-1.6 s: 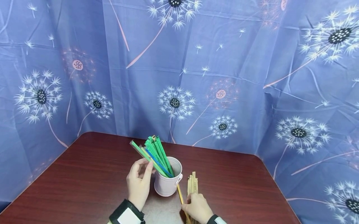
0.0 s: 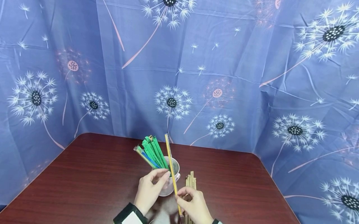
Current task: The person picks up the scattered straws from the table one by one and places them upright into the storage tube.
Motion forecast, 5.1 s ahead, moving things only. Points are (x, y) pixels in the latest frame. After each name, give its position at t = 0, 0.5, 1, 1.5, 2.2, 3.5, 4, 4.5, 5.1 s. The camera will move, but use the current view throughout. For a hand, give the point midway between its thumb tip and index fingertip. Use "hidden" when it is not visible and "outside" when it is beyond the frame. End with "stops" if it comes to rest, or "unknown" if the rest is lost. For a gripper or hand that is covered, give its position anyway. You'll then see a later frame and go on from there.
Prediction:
yellow wrapped straw: (173, 175) (167, 178) (152, 164) (135, 155) (150, 161) (153, 163) stops
brown paper-wrapped straw: hidden hidden hidden (192, 196) (194, 197) (192, 193) (181, 188) (175, 188) (148, 162)
left hand: (171, 172) (168, 170) (152, 158) (135, 154) (152, 162) (164, 176) (176, 178) (176, 179) (145, 158)
right hand: (178, 197) (174, 201) (179, 195) (190, 191) (197, 195) (195, 189) (182, 186) (177, 190) (188, 196)

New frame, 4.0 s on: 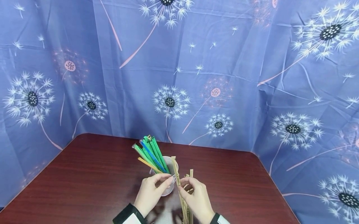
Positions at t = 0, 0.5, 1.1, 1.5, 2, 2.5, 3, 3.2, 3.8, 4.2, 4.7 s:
brown paper-wrapped straw: (179, 188) (174, 188) (146, 163) (151, 166) (156, 168) (153, 167) (153, 167) (153, 167) (153, 167) (153, 167) hidden
brown paper-wrapped straw: hidden hidden (191, 195) (194, 195) (194, 195) (194, 196) (192, 194) (189, 188) (174, 185) (171, 187) (161, 173)
left hand: (174, 177) (174, 178) (144, 159) (153, 166) (158, 173) (159, 174) (162, 179) (167, 182) (171, 173) (171, 174) (160, 165)
right hand: (180, 186) (175, 189) (187, 195) (192, 199) (192, 196) (195, 198) (196, 193) (191, 188) (176, 189) (174, 190) (178, 194)

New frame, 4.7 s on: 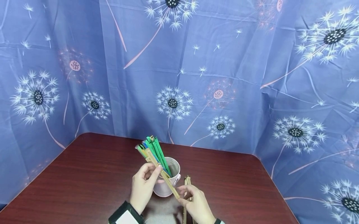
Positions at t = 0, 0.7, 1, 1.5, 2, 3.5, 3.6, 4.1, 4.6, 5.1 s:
brown paper-wrapped straw: (163, 174) (142, 161) (148, 164) (156, 168) (154, 170) (154, 170) (154, 170) hidden hidden hidden
brown paper-wrapped straw: hidden (192, 199) (192, 199) (191, 200) (189, 200) (178, 190) (177, 190) (166, 177) (158, 169) (150, 163)
left hand: (162, 166) (138, 157) (146, 160) (157, 170) (158, 171) (179, 183) (178, 183) (167, 171) (155, 161) (147, 159)
right hand: (179, 195) (195, 203) (196, 204) (194, 207) (193, 209) (182, 199) (182, 199) (181, 201) (183, 210) (194, 208)

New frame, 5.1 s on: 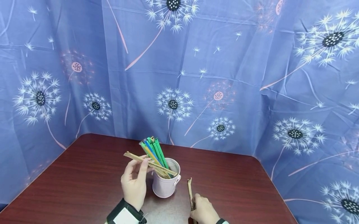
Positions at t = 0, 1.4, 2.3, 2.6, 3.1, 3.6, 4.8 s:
brown paper-wrapped straw: (150, 164) (158, 169) (155, 168) (155, 168) (155, 168) hidden hidden
brown paper-wrapped straw: (192, 202) (191, 202) (184, 192) (179, 192) (177, 195) (163, 170) (155, 168)
left hand: (148, 159) (161, 174) (177, 180) (179, 180) (179, 182) (162, 162) (156, 169)
right hand: (194, 209) (196, 213) (187, 198) (183, 200) (179, 200) (181, 199) (187, 198)

